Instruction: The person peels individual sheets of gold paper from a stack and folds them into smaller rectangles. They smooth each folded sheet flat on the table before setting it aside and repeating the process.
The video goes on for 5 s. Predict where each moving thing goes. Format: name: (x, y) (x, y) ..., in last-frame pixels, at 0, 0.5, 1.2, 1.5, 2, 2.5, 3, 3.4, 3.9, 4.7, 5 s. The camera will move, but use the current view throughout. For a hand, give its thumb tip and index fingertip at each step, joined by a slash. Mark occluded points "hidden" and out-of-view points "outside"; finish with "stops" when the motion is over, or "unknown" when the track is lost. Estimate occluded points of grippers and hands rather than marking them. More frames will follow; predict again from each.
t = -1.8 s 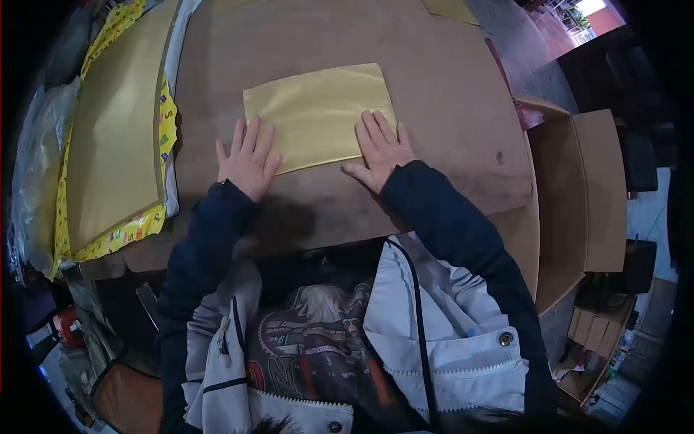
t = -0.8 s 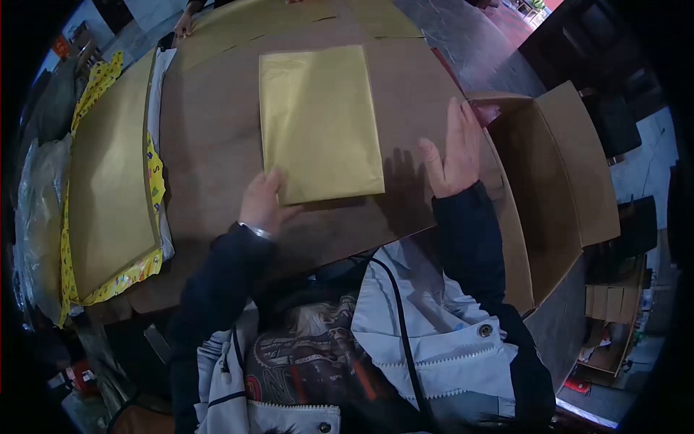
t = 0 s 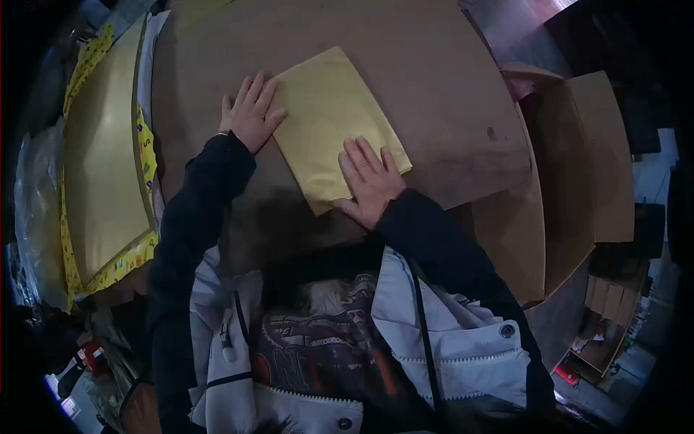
gold paper sheet: (337, 128) (322, 136) (320, 131) (320, 129) (322, 128) (331, 122) (345, 125) (436, 34) (474, 56) (465, 51) (450, 45)
left hand: (284, 112)/(272, 81) (330, 205)/(336, 171) (326, 203)/(334, 177) (284, 134)/(274, 99) (366, 126)/(373, 95) (299, 64)/(296, 42) (293, 145)/(309, 129) (303, 142)/(303, 114) (288, 163)/(287, 146) (181, 211)/(170, 197) (135, 224)/(124, 219)
right hand: (339, 203)/(345, 155) (400, 146)/(404, 139) (347, 186)/(356, 146) (347, 189)/(357, 146) (347, 191)/(360, 146) (347, 192)/(360, 148) (343, 210)/(354, 153) (488, 53)/(478, 28) (492, 100)/(490, 86) (488, 108)/(485, 79) (466, 80)/(460, 53)

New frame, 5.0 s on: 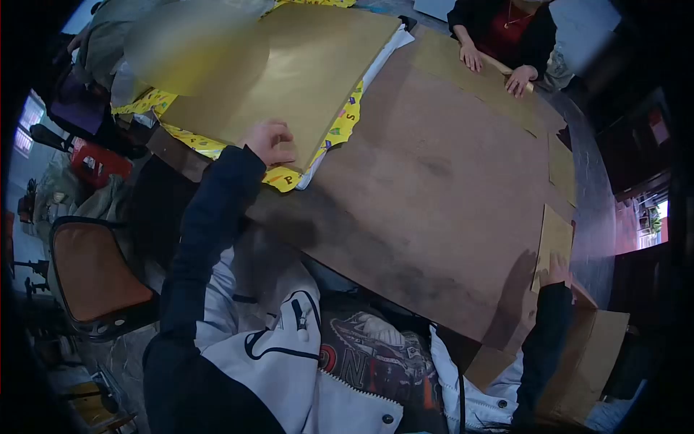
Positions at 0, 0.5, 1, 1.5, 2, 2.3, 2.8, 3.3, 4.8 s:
gold paper sheet: (284, 78) (268, 77) (266, 85) (273, 83) (276, 86) stops
left hand: (291, 151)/(286, 138) (283, 144)/(278, 141) (279, 139)/(277, 139) (289, 153)/(274, 149) (281, 147)/(278, 141) (281, 145)/(273, 144) (274, 129)/(273, 134) (290, 154)/(286, 146) (282, 143)/(283, 140)
right hand: (545, 271)/(553, 252) (355, 143)/(345, 120) (312, 131)/(306, 118) (309, 122)/(314, 120) (325, 128)/(318, 119) (315, 131)/(311, 110) (305, 129)/(308, 127) (303, 126)/(316, 126) (312, 134)/(315, 128)

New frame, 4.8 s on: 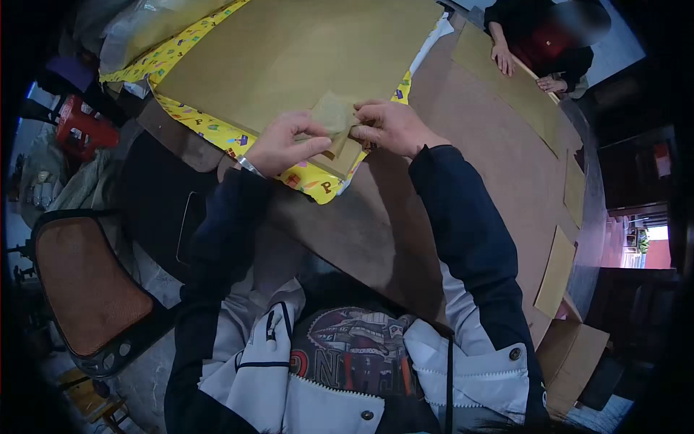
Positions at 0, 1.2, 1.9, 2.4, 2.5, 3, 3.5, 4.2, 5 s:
gold paper sheet: (306, 63) (304, 48) (320, 38) (316, 108) (323, 113) (341, 97) (359, 103) (556, 285) (465, 224)
left hand: (327, 144)/(324, 138) (337, 133)/(326, 109) (344, 153)/(352, 146) (375, 283)/(380, 256) (334, 172)/(332, 142) (248, 53)/(230, 54) (236, 29)/(236, 42) unknown
right hand: (358, 132)/(360, 124) (351, 123)/(359, 121) (431, 72)/(418, 88) (441, 108)/(440, 117) (444, 108)/(442, 118) (448, 122)/(442, 131) (485, 121)/(477, 134) unknown

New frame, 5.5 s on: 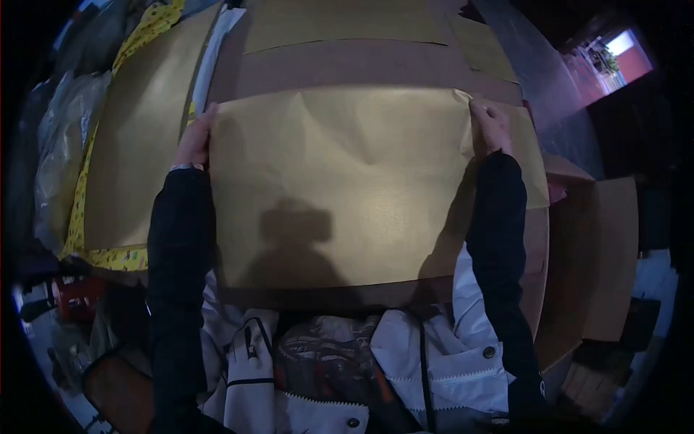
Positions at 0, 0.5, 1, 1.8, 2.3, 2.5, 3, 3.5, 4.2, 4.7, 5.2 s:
gold paper sheet: (338, 179) (339, 173) (337, 179) (331, 173) (328, 171) (334, 174) (344, 179) (327, 188) (309, 189) stops
left hand: (214, 106)/(226, 112) (218, 109)/(221, 113) (215, 142)/(217, 142) (216, 183)/(211, 167) (216, 181)/(209, 165) (218, 180)/(210, 162) (214, 176)/(207, 158) (214, 178)/(206, 160) (213, 190)/(206, 168) (210, 196)/(209, 177) (222, 201)/(217, 183)
right hand: (472, 102)/(470, 113) (463, 132)/(462, 135) (455, 133)/(463, 131) (471, 142)/(477, 145) (471, 139)/(476, 144) (467, 141)/(474, 145) (458, 155)/(468, 155) (407, 198)/(408, 177) (388, 222)/(386, 202) stops

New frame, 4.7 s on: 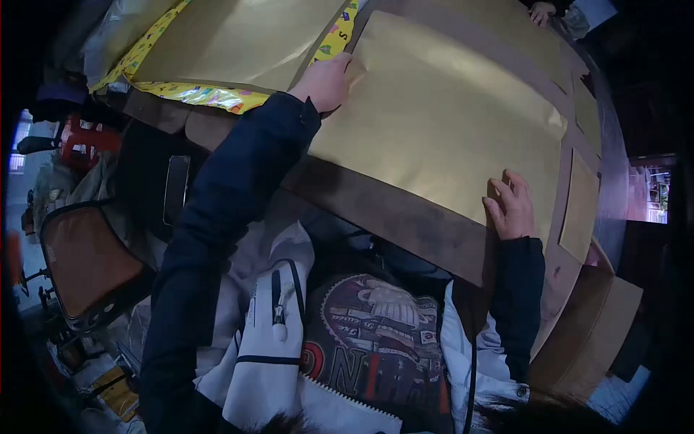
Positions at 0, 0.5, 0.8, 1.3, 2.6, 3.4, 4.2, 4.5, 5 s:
gold paper sheet: (445, 125) (449, 125) (471, 134) (488, 151) (471, 120) (453, 119) (466, 131) (459, 146) (457, 125)
left hand: (341, 79)/(346, 63) (353, 90)/(357, 71) (403, 162)/(411, 142) (400, 164)/(418, 139) (404, 148)/(414, 132) (413, 41)/(405, 17) (412, 41)/(404, 19) (519, 107)/(519, 85) (403, 36)/(393, 14)
right hand: (489, 201)/(495, 182) (486, 200)/(493, 182) (479, 194)/(489, 174) (507, 218)/(526, 200) (499, 91)/(505, 83) (508, 90)/(517, 83) (547, 115)/(559, 114) stops

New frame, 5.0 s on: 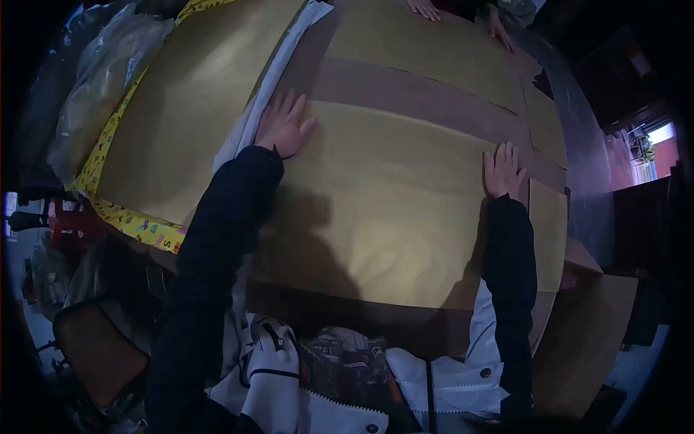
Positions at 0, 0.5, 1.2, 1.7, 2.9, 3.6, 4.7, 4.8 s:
gold paper sheet: (385, 201) (394, 207) (349, 195) (377, 149) (497, 119) (399, 328) (405, 254) (411, 249)
left hand: (313, 121)/(301, 94) (311, 122)/(299, 96) (321, 105)/(311, 96) (180, 135)/(214, 81) outside (275, 295)/(287, 285) (312, 241)/(312, 219) (314, 235)/(310, 204)
right hand: (488, 154)/(504, 144) (379, 135)/(391, 110) (396, 116)/(404, 95) (540, 76)/(533, 58) (650, 146)/(642, 130) (514, 345)/(519, 339) (476, 310)/(486, 300) (477, 302)/(485, 295)

